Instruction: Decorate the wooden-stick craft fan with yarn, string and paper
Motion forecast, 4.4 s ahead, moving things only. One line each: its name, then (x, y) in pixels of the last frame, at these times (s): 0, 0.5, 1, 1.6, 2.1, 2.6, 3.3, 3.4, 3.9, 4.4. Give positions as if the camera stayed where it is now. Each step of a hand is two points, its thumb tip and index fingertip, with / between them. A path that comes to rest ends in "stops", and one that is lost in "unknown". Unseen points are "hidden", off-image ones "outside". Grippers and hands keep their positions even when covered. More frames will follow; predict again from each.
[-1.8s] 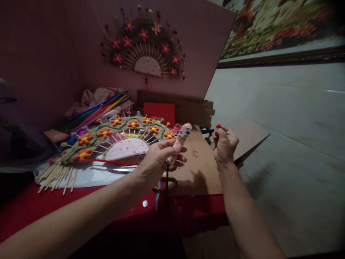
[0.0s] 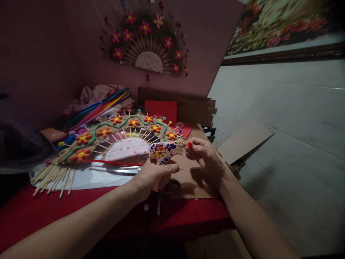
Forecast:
floral-patterned glue gun: (163, 153) (164, 153) (164, 153) (164, 153) (164, 153) (164, 153) (165, 153) (164, 153) (169, 155) (206, 165)
small red pom-pom: (190, 145) (189, 146) (189, 146) (188, 146) (189, 146) (188, 145) (189, 143) (190, 143) (211, 131) (228, 118)
left hand: (181, 165)/(167, 176) (182, 166)/(169, 176) (181, 165)/(167, 178) (181, 166)/(166, 178) (180, 166)/(168, 177) (181, 166)/(170, 174) (182, 168)/(174, 171) (182, 167)/(171, 176) (179, 169)/(175, 171) (203, 177)/(201, 161)
right hand: (189, 146)/(191, 149) (189, 147)/(190, 149) (189, 147)/(190, 150) (189, 147)/(190, 149) (188, 146)/(189, 149) (188, 147)/(189, 150) (190, 146)/(190, 148) (191, 146)/(193, 148) (209, 133)/(212, 136) (227, 120)/(227, 120)

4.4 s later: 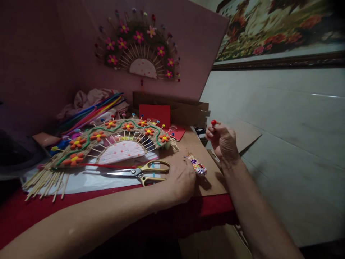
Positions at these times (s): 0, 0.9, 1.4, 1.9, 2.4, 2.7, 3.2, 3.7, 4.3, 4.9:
floral-patterned glue gun: (197, 166) (190, 168) stops
small red pom-pom: (213, 122) (177, 138) stops
left hand: (193, 178)/(192, 162) (151, 152)/(153, 154) stops
right hand: (213, 125)/(213, 124) (178, 138)/(179, 141) (176, 139)/(179, 140) (176, 139)/(179, 141) (176, 139)/(178, 141) (176, 139)/(178, 140) (175, 139)/(178, 141) (177, 140)/(177, 141) (175, 137)/(177, 139) (174, 137)/(176, 140)

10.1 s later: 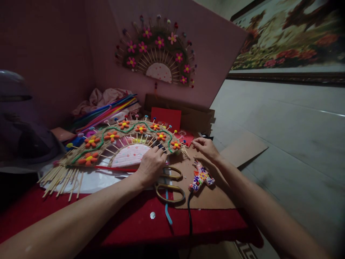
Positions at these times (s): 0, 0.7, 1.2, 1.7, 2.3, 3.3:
left hand: (161, 159)/(163, 161) (161, 159)/(163, 161) (158, 152)/(158, 155) (141, 140)/(141, 140) (145, 142)/(140, 144) (151, 146)/(142, 142)
right hand: (191, 141)/(192, 145) (190, 143)/(190, 147) (173, 139)/(171, 142) (171, 126)/(169, 129) (162, 152)/(158, 150) (201, 187)/(194, 184)

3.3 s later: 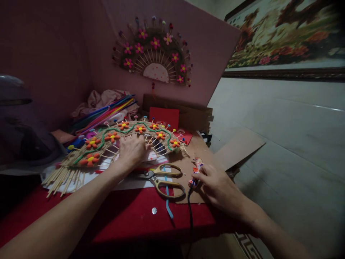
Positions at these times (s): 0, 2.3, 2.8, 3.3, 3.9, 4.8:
floral-patterned glue gun: (197, 170) (202, 163) stops
wooden-stick craft fan with orange flowers: (132, 140) (131, 138) (134, 134) (139, 115) (149, 99) (151, 111)
left hand: (150, 145)/(141, 141) (149, 162)/(147, 142) (148, 151)/(149, 138) (152, 142)/(156, 124) (160, 128)/(164, 113) (159, 136)/(166, 126)

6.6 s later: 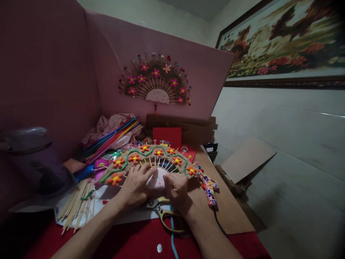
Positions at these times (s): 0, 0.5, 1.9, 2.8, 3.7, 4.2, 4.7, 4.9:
plain red paper sheet: (167, 137) (167, 137) (172, 119) (173, 104) (172, 122) stops
left hand: (158, 188)/(158, 170) (155, 193)/(156, 174) (159, 116)/(161, 115) (158, 105)/(161, 104) (159, 124)/(161, 122) (157, 142)/(160, 142) stops

